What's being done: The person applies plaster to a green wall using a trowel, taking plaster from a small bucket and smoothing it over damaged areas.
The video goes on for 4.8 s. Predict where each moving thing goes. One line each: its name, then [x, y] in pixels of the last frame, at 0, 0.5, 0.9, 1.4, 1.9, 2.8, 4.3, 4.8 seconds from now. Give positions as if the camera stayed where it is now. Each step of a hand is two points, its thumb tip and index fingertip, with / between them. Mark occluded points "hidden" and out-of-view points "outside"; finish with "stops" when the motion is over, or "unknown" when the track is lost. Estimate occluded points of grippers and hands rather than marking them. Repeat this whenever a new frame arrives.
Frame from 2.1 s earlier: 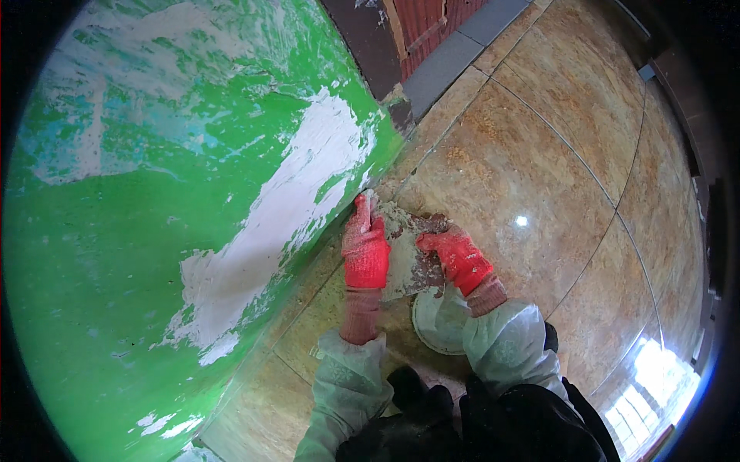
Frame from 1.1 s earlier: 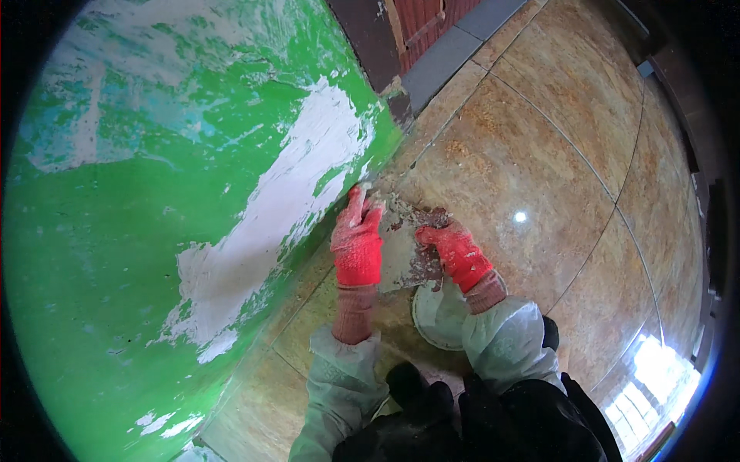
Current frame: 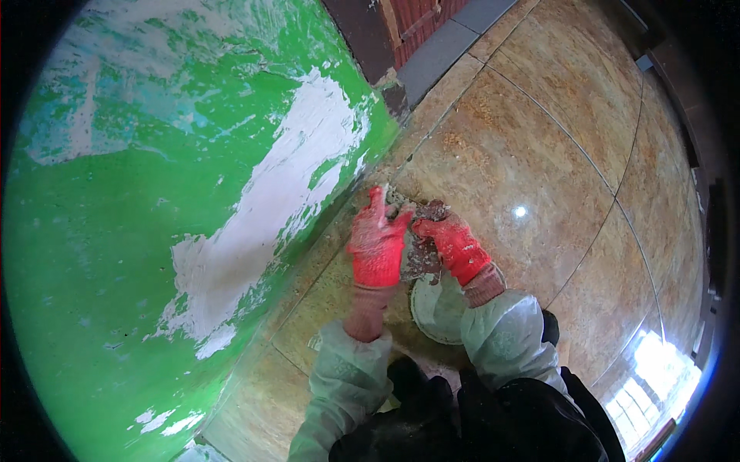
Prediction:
wide plaster-covered trowel: [413, 238] [404, 231] [425, 214] hidden hidden outside [121, 41] hidden
left hand: [403, 214]/[377, 189] [367, 238]/[345, 217] [305, 283]/[274, 262] [198, 373]/[177, 352] [189, 384]/[170, 362] [143, 435]/[101, 380] unknown
right hand: [417, 224]/[419, 229] [422, 221]/[426, 228] [465, 245]/[462, 231] unknown

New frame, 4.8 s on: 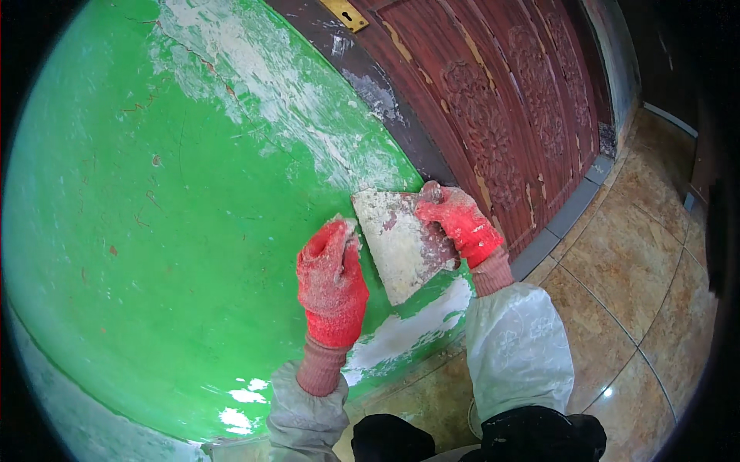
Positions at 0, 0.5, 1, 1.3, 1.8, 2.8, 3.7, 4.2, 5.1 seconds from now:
wide plaster-covered trowel: [406, 241] [410, 254] [448, 275] [504, 335] [486, 374] [458, 380] [445, 367] [427, 319] [426, 316]
left hand: [352, 249]/[345, 230] [353, 239]/[373, 202] [352, 294]/[355, 273] [418, 381]/[421, 371] [439, 373]/[433, 356] [442, 370]/[438, 352] [428, 345]/[423, 324] [409, 276]/[401, 238] [409, 279]/[406, 232]
right hand: [417, 213]/[418, 214] [415, 217]/[420, 218] [489, 248]/[486, 246] [524, 320]/[525, 317] [498, 361]/[507, 361] [466, 370]/[473, 367] [465, 362]/[473, 356] [450, 321]/[454, 314] [448, 319]/[450, 313]

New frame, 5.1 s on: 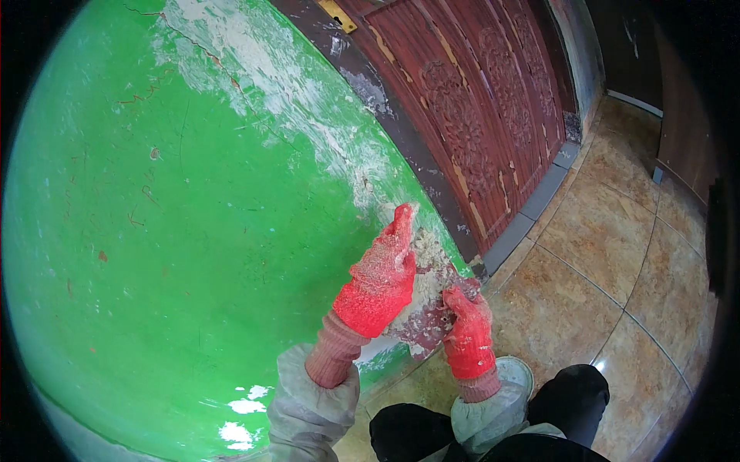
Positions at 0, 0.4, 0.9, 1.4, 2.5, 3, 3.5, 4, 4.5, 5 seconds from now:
wide plaster-covered trowel: [428, 291] [413, 286] [378, 262] [370, 239] [409, 203] [428, 218] [422, 205] [422, 213] [419, 202] [413, 198]
left hand: [410, 254]/[405, 209] [325, 270]/[293, 230] [307, 334]/[289, 306] [313, 334]/[302, 308] [386, 213]/[384, 184] [387, 232]/[393, 210] [391, 230]/[385, 190] [383, 236]/[380, 207] [389, 225]/[384, 198] [380, 227]/[378, 194]
right hand: [449, 291]/[450, 286] [444, 283]/[442, 278] [408, 246]/[408, 243] [372, 212]/[399, 214] [381, 237]/[377, 194] [403, 253]/[396, 218] [408, 242]/[396, 207] [411, 241]/[400, 217] [404, 236]/[394, 210] [401, 232]/[390, 204]

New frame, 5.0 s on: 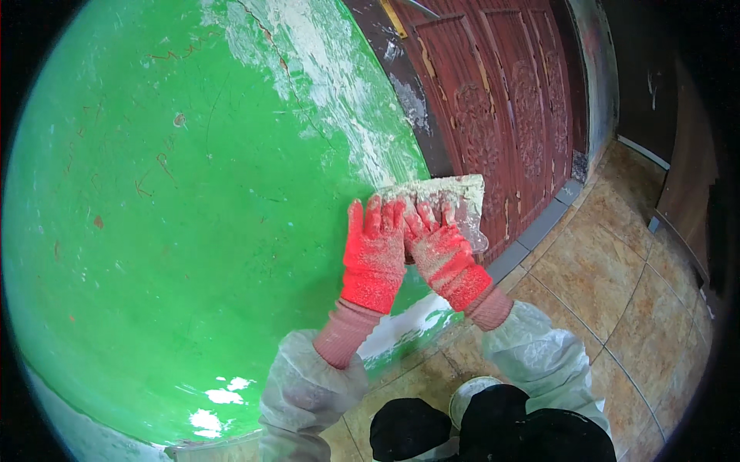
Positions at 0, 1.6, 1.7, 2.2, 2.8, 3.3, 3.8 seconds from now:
wide plaster-covered trowel: [434, 214] [437, 218] [446, 262] [462, 176] [402, 71] [363, 81] [525, 272]
left hand: [399, 237]/[402, 204] [404, 324]/[377, 291] [403, 324]/[375, 291] [403, 321]/[378, 291] [427, 312]/[412, 285] [426, 313]/[413, 285] [418, 343]/[411, 323]
right hand: [415, 244]/[407, 215] [413, 253]/[409, 224] [427, 278]/[421, 256] [493, 166]/[479, 147] [429, 114]/[403, 65] [314, 125]/[316, 80] [546, 278]/[537, 255]

